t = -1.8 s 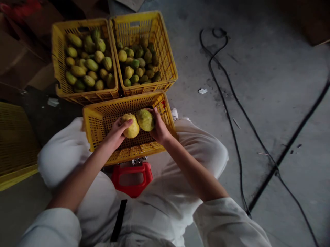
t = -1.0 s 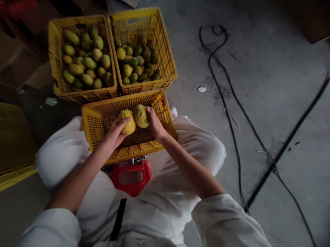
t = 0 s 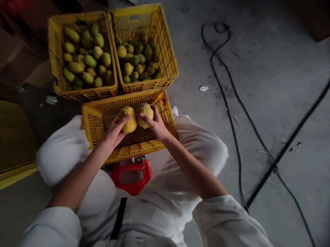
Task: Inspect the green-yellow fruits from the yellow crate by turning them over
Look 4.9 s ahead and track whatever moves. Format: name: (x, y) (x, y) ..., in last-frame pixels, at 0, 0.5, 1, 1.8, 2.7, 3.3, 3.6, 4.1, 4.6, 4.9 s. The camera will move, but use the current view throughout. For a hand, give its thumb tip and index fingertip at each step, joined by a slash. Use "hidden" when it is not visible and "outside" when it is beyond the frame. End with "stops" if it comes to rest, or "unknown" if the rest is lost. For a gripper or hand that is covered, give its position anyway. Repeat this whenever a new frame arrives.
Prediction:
green-yellow lemon: (145, 115) (145, 119) (151, 118) (149, 120) (148, 118) (146, 118) (149, 114) (149, 115) (149, 118) (148, 118)
left hand: (130, 115)/(129, 109) (129, 111)/(127, 112) (119, 104)/(127, 112) (115, 106)/(127, 114) (119, 109)/(129, 106) (122, 109)/(126, 109) (118, 106)/(125, 108) (119, 110)/(124, 107) (125, 110)/(126, 110) (122, 108)/(127, 109)
right hand: (139, 113)/(144, 108) (139, 112)/(142, 112) (155, 102)/(141, 109) (150, 109)/(141, 111) (150, 104)/(143, 105) (148, 103)/(143, 107) (156, 99)/(146, 100) (154, 100)/(145, 100) (149, 101)/(146, 105) (151, 99)/(144, 106)

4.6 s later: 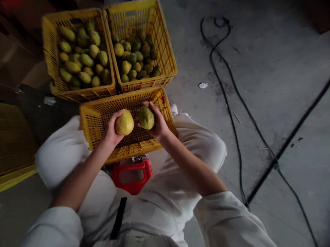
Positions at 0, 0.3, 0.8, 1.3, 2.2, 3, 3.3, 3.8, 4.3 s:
left hand: (122, 109)/(124, 110) (120, 108)/(124, 109) (115, 108)/(120, 106) (124, 110)/(122, 111) (120, 110)/(122, 109) (118, 106)/(121, 108) (115, 110)/(123, 104) (120, 106)/(123, 107) (119, 105)/(125, 109)
right hand: (147, 100)/(143, 104) (148, 98)/(142, 105) (142, 108)/(146, 98) (139, 109)/(140, 104) (146, 101)/(146, 107) (154, 98)/(146, 103) (154, 97)/(147, 104) (151, 98)/(147, 107) (149, 99)/(143, 107)

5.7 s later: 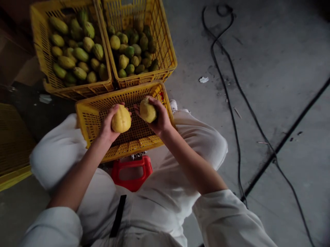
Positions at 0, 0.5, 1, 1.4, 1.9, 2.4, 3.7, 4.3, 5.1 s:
yellow lemon: (121, 119) (121, 120) (118, 116) (119, 115) (120, 115) (120, 113) (115, 115) (116, 118) (120, 118)
left hand: (118, 104)/(122, 105) (119, 108)/(119, 108) (113, 101)/(120, 104) (118, 105)/(119, 105) (118, 104)/(117, 105) (110, 101)/(119, 102) (106, 98)/(116, 102) (109, 99)/(116, 99) (117, 100)/(119, 103)

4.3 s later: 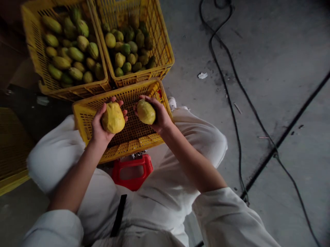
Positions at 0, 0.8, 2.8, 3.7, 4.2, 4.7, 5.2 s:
yellow lemon: (113, 118) (117, 118) (117, 116) (113, 116) (108, 115) (94, 113) (85, 119)
green-yellow lemon: (146, 112) (145, 108) (140, 111) (142, 110) (145, 107) (146, 104) (147, 105)
left hand: (105, 99)/(113, 99) (113, 100)/(116, 103) (108, 103)/(110, 106) (109, 106)/(108, 107) (99, 107)/(103, 105) (84, 102)/(88, 101) (76, 111)/(79, 109)
right hand: (145, 97)/(141, 97) (143, 94)/(145, 99) (137, 98)/(134, 102) (140, 97)/(138, 100) (146, 93)/(140, 98) (151, 91)/(145, 94) (148, 95)/(146, 95)

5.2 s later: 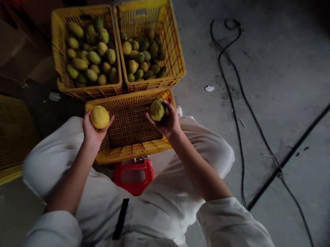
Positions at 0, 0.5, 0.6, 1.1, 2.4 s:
yellow lemon: (100, 117) (98, 124) (100, 126) (103, 128) (94, 59)
green-yellow lemon: (158, 110) (152, 119) (151, 119) (147, 60) (156, 60)
left hand: (91, 109)/(94, 108) (93, 114)/(96, 114) (96, 118)/(98, 118) (99, 120)/(101, 120) (22, 80)/(54, 63)
right hand: (161, 101)/(159, 101) (154, 110)/(151, 112) (152, 111)/(150, 113) (170, 77)/(164, 69) (180, 107)/(182, 102)

